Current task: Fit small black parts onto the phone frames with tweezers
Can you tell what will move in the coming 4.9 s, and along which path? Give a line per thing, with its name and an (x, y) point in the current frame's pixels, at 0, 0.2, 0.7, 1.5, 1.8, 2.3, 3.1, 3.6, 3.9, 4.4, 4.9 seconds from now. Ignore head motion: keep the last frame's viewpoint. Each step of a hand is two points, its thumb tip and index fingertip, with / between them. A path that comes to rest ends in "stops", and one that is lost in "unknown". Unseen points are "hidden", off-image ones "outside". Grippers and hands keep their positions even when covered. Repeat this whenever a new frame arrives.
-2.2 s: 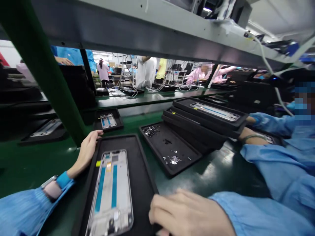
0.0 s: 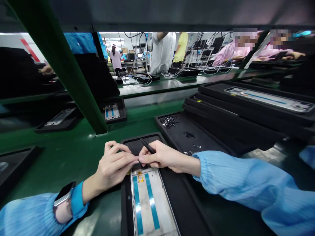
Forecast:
black tweezers: (148, 147) (150, 144) (147, 150) (152, 144) (151, 145) (146, 153) (143, 160) (145, 148) (144, 148) (156, 144) (149, 146)
small black part: (139, 160) (139, 159) (138, 156) (137, 152) (137, 152) (136, 160) (138, 162) (140, 163) (139, 163) stops
left hand: (134, 159)/(137, 160) (135, 158)/(137, 160) (137, 154)/(138, 154) (136, 151)/(138, 154) (137, 150)/(138, 154) (132, 161)/(135, 164) (133, 163)/(136, 164) (135, 165)/(139, 166) (137, 167)/(138, 169) (133, 163)/(135, 168) (134, 161)/(135, 167)
right hand: (136, 161)/(142, 162) (137, 157)/(141, 158) (139, 159)/(140, 153) (138, 150)/(139, 153) (139, 150)/(139, 154) (142, 156)/(143, 161) (144, 163)/(144, 164) (145, 160)/(144, 162) (142, 159)/(142, 160) (140, 148)/(144, 149) (141, 152)/(141, 154)

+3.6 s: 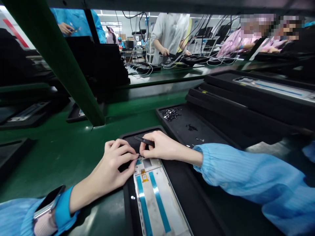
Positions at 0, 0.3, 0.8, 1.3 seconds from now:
black tweezers: (145, 141) (145, 141) (158, 137) (150, 139)
right hand: (145, 153)/(144, 155) (142, 152)/(142, 154) (141, 142)/(144, 142) (141, 145)/(142, 148)

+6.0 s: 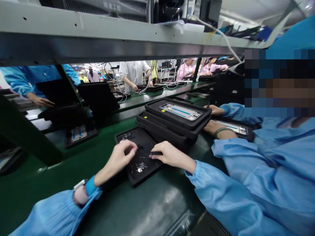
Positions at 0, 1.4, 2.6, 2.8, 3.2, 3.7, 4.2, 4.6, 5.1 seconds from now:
black tweezers: (156, 153) (126, 158) (125, 172) (127, 164) (129, 160) (130, 157) (129, 155) (128, 158) (127, 162)
small black part: hidden hidden hidden (105, 193) (110, 187) (116, 180) (122, 173) (120, 174) (120, 175)
left hand: (136, 147)/(136, 147) (114, 175)/(112, 181) (101, 202)/(101, 207) (102, 197)/(106, 187) (105, 191)/(105, 194) (106, 179)/(108, 183) (120, 175)/(122, 178) (119, 173)/(120, 177) (119, 171)/(119, 178)
right hand: (152, 158)/(150, 159) (119, 167)/(119, 168) (127, 175)/(121, 176) (128, 166)/(121, 167) (128, 162)/(123, 163) (124, 161)/(123, 163) (120, 169)/(123, 168) (118, 172)/(118, 172) (120, 175)/(120, 172)

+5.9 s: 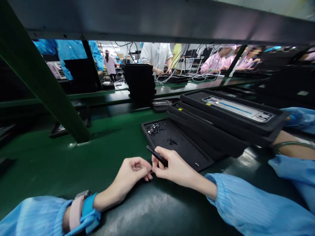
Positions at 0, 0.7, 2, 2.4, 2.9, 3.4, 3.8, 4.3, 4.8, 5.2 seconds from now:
black tweezers: (157, 156) (160, 153) (201, 121) (200, 119) (192, 126) (147, 145) (128, 148) (130, 153) (131, 157) (126, 161)
black tray with phone frame: (162, 104) (162, 104) (156, 105) (140, 111) (112, 171) (137, 196) stops
small black part: (152, 170) (150, 166) hidden hidden hidden hidden (121, 161) (124, 162) (124, 167) hidden
left hand: (155, 166)/(151, 171) (154, 166)/(148, 162) (154, 112)/(153, 108) (134, 119)/(134, 117) (148, 194)/(137, 194) (126, 170)/(125, 174) (117, 162)/(118, 164) (118, 161)/(122, 162) (118, 167)/(120, 172) (119, 167)/(124, 169)
right hand: (155, 167)/(155, 165) (154, 163)/(155, 163) (192, 117)/(193, 123) (191, 118)/(194, 125) (178, 127)/(180, 131) (141, 157)/(141, 159) (121, 160)/(122, 163) (129, 160)/(127, 163) (131, 164)/(128, 166) (130, 165)/(129, 166)

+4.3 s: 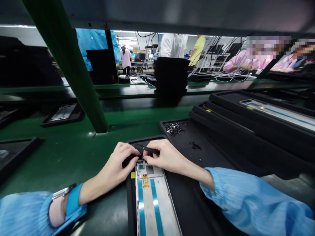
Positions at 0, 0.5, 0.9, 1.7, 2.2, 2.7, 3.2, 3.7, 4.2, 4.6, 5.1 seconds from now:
black tweezers: (149, 150) (149, 154) (144, 158) (144, 148) (162, 137) (152, 144) (151, 146) (150, 148) (190, 105) (195, 74) hidden
black tray with phone frame: (154, 195) (154, 195) (154, 195) (154, 195) (154, 195) (154, 195) (154, 195) (154, 195) (151, 161) (132, 109) (121, 107)
black tray with phone frame: hidden (192, 102) (192, 102) (192, 102) (192, 102) (192, 102) (192, 102) (192, 102) (192, 102) (192, 102) (171, 131)
left hand: (136, 157)/(140, 158) (136, 163)/(137, 168) (137, 162)/(142, 165) (140, 167)/(141, 171) (137, 164)/(137, 170) (138, 163)/(137, 170) (137, 162)/(137, 169) (138, 169)/(137, 177) (149, 207)/(147, 203) (124, 125)/(128, 118) (130, 129)/(125, 122)
right hand: (148, 157)/(145, 161) (149, 162)/(146, 164) (148, 162)/(147, 163) (148, 162)/(143, 162) (146, 139)/(147, 152) (142, 154)/(144, 156) (141, 156)/(144, 160) (142, 157)/(144, 160) (169, 116)/(171, 129) (189, 82)/(186, 89) unknown

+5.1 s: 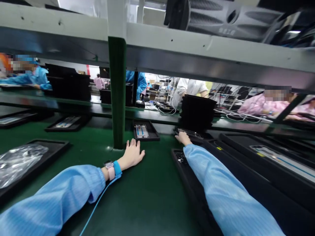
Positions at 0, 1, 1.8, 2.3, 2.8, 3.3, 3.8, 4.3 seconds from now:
black tweezers: hidden hidden (197, 158) (198, 162) (178, 163) (175, 166) (174, 167) (171, 169)
black tray with phone frame: (186, 161) (149, 205) (164, 215) (164, 218) (167, 223) stops
small black part: hidden hidden hidden hidden (173, 171) (161, 169) stops
left hand: (142, 150)/(139, 142) (137, 152)/(138, 152) (154, 165)/(152, 165) (154, 165)/(152, 164) (159, 167)/(159, 166) (161, 168)/(159, 173) (162, 170)/(161, 173) (160, 172)/(161, 175)

